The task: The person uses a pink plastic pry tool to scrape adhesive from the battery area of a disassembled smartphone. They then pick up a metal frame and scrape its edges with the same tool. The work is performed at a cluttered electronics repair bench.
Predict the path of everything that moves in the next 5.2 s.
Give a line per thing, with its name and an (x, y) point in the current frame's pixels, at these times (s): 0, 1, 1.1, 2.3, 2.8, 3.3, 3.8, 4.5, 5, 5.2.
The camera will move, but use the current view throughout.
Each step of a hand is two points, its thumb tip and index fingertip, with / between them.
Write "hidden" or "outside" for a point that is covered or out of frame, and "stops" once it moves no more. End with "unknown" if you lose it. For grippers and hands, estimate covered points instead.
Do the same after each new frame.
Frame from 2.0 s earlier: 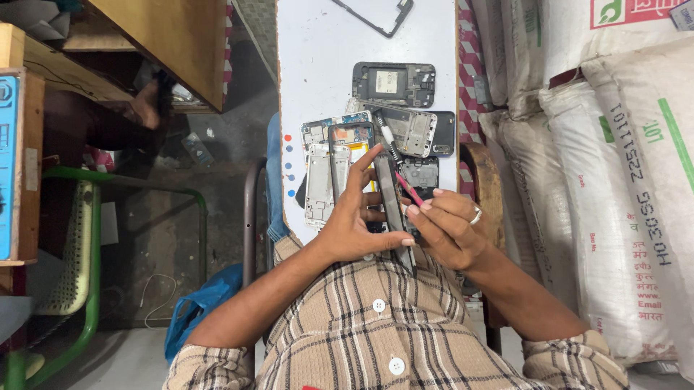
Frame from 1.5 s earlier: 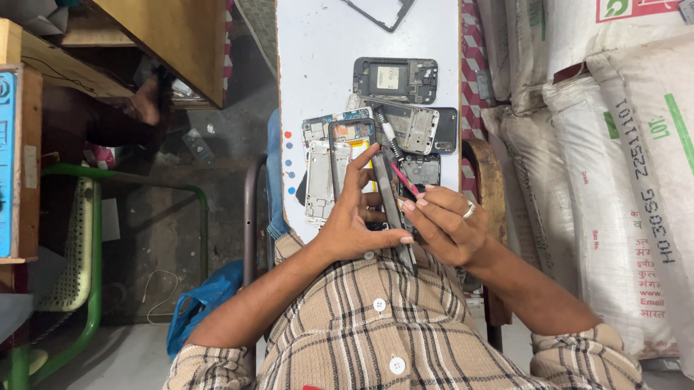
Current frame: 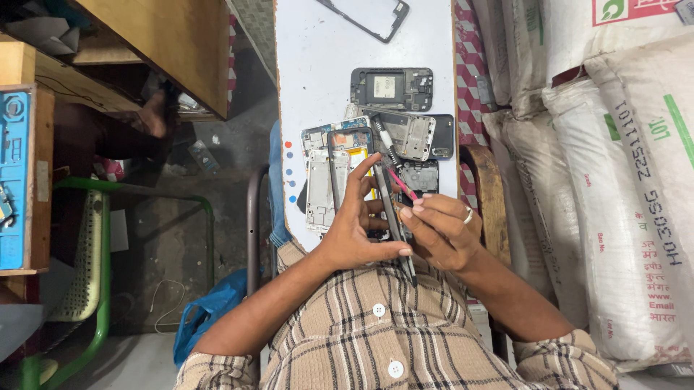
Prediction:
small thin metal blade: (398, 209) hidden hidden (409, 223) (401, 219) (392, 215) (393, 216) stops
left hand: (406, 250)/(376, 154) (402, 252)/(371, 156) (402, 253)/(371, 157) (403, 263)/(368, 161) (398, 257)/(366, 159) (398, 257)/(366, 157) (399, 257)/(368, 158) (400, 261)/(368, 162) stops
right hand: (402, 216)/(403, 209) (404, 219)/(401, 213) (404, 222)/(401, 213) (416, 226)/(419, 222) (410, 232)/(406, 228) (402, 229)/(398, 222) (404, 230)/(401, 222) (399, 232)/(399, 225) (402, 232)/(404, 225) (409, 232)/(407, 227)

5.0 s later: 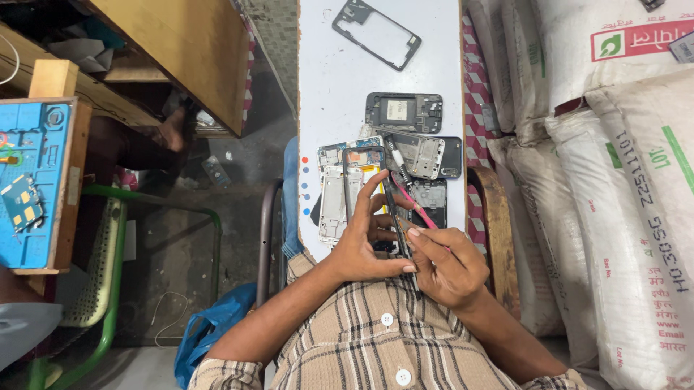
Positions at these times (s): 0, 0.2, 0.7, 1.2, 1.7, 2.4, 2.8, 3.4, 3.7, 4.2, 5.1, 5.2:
grey metal phone frame: (399, 233) (399, 234) (398, 234) (399, 237) (397, 230) (383, 230) (385, 227) (386, 231) (387, 238) (403, 242) stops
small thin metal blade: (406, 224) (408, 226) (412, 230) (415, 227) (416, 220) (415, 224) (418, 224) (425, 224) (442, 209) (432, 209) (411, 208) (410, 209)
left hand: (410, 267)/(383, 172) (409, 271)/(381, 173) (409, 277)/(384, 184) (407, 276)/(385, 183) (401, 267)/(381, 176) (364, 227)/(392, 176) (363, 212)/(396, 185) (371, 231)/(398, 190) (371, 254)/(391, 170) (389, 261)/(409, 172) stops
right hand: (412, 239)/(414, 231) (418, 239)/(417, 234) (420, 238)/(425, 233) (423, 235)/(427, 223) (425, 232)/(427, 220) (427, 233)/(430, 225) (432, 232)/(433, 225) (437, 228)/(439, 219) (454, 216)/(453, 212) (472, 212)/(492, 202) (420, 214)/(428, 208) (419, 213)/(428, 208)

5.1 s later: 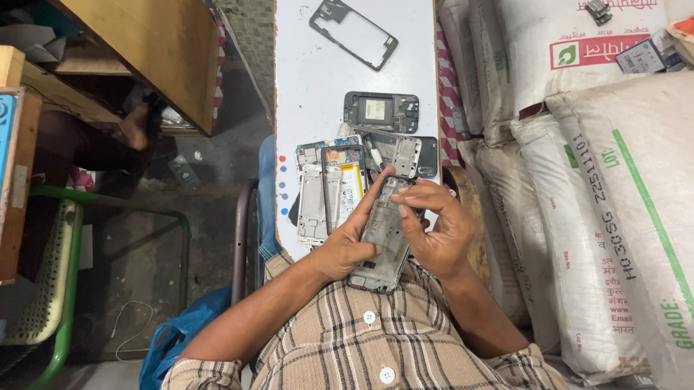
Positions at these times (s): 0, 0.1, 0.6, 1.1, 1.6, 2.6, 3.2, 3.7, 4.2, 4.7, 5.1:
right hand: (402, 207)/(410, 201) (401, 207)/(410, 201) (393, 212)/(400, 213) (399, 208)/(404, 203) (399, 203)/(407, 197) (403, 203)/(409, 198) (397, 207)/(404, 203) (389, 216)/(393, 213) (399, 206)/(404, 201) (395, 201)/(401, 197) (394, 199)/(398, 194)

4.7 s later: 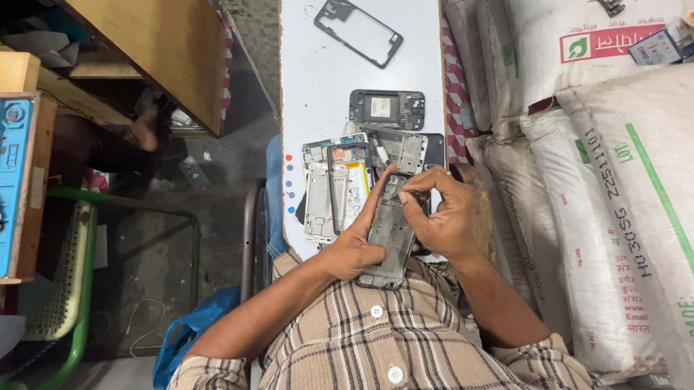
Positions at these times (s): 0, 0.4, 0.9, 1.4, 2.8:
right hand: (403, 195)/(409, 191) (402, 193)/(406, 188) (402, 193)/(407, 173) stops

